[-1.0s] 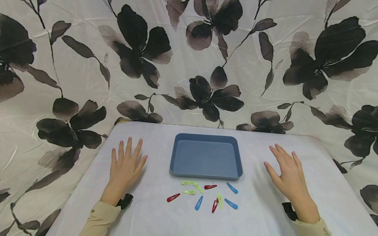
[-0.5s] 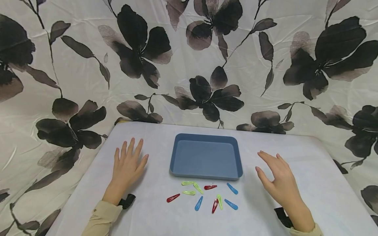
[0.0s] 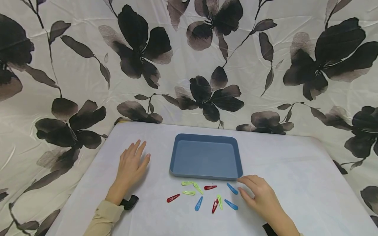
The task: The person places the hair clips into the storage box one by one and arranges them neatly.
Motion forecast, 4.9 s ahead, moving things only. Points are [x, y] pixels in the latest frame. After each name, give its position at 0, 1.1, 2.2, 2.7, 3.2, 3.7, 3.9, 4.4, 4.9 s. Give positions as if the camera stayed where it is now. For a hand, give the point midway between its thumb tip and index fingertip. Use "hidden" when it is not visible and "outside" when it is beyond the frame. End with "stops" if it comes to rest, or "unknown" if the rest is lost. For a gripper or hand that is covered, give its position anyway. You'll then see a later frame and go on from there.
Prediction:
blue hair clip: [231, 205] [228, 203] [228, 201] [227, 200] [223, 189] [218, 174] [215, 168] [209, 150] [202, 137]
left hand: [142, 148] [164, 148] [173, 153] stops
right hand: [232, 184] [224, 204] [225, 202] [224, 199] [219, 189] [214, 175] [211, 168] [204, 150] [197, 137]

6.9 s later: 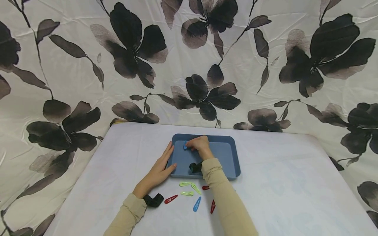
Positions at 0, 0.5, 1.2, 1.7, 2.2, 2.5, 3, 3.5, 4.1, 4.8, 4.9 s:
right hand: [182, 144] [181, 145] [181, 146] [181, 146] [181, 146] [181, 146] [182, 145] [181, 141] [175, 149] [178, 182] [178, 186]

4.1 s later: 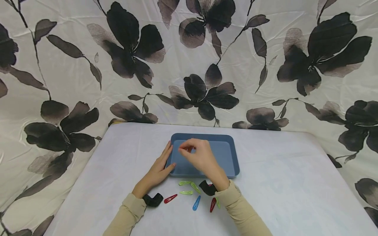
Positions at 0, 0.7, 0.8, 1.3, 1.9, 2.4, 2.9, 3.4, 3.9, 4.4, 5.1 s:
lime green hair clip: [186, 193] [186, 193] [186, 193] [183, 192] [183, 194] [184, 196] [185, 192] [182, 183] [182, 168] [187, 146] [191, 127]
right hand: [174, 149] [177, 181] [178, 185] [181, 193] [182, 195] [184, 194] [182, 190] [179, 182] [182, 168] [183, 148] [187, 130]

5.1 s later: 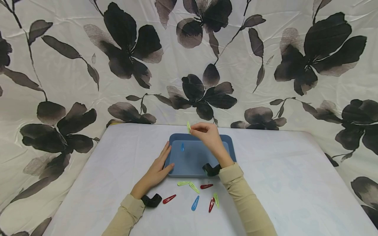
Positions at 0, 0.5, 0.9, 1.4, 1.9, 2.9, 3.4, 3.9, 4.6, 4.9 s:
lime green hair clip: [189, 127] [192, 128] [191, 136] [190, 142] [191, 145] stops
right hand: [185, 130] [187, 129] [187, 137] [186, 143] [186, 145] stops

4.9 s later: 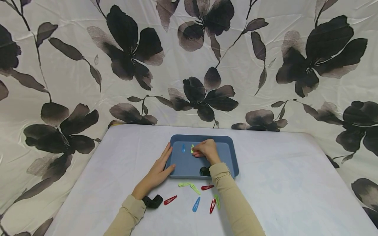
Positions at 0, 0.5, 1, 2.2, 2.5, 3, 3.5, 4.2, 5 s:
right hand: [188, 148] [190, 147] [192, 142] [220, 149] [227, 163] [224, 186] [223, 191] [224, 185] [218, 182]

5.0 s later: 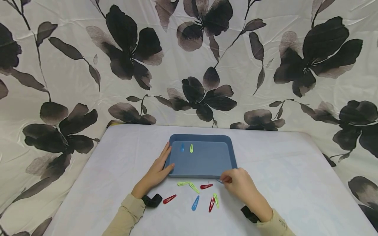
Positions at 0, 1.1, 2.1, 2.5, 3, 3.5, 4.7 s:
blue hair clip: [222, 182] [205, 153] [200, 142] [200, 147] stops
right hand: [217, 181] [200, 151] [196, 142] [196, 146] stops

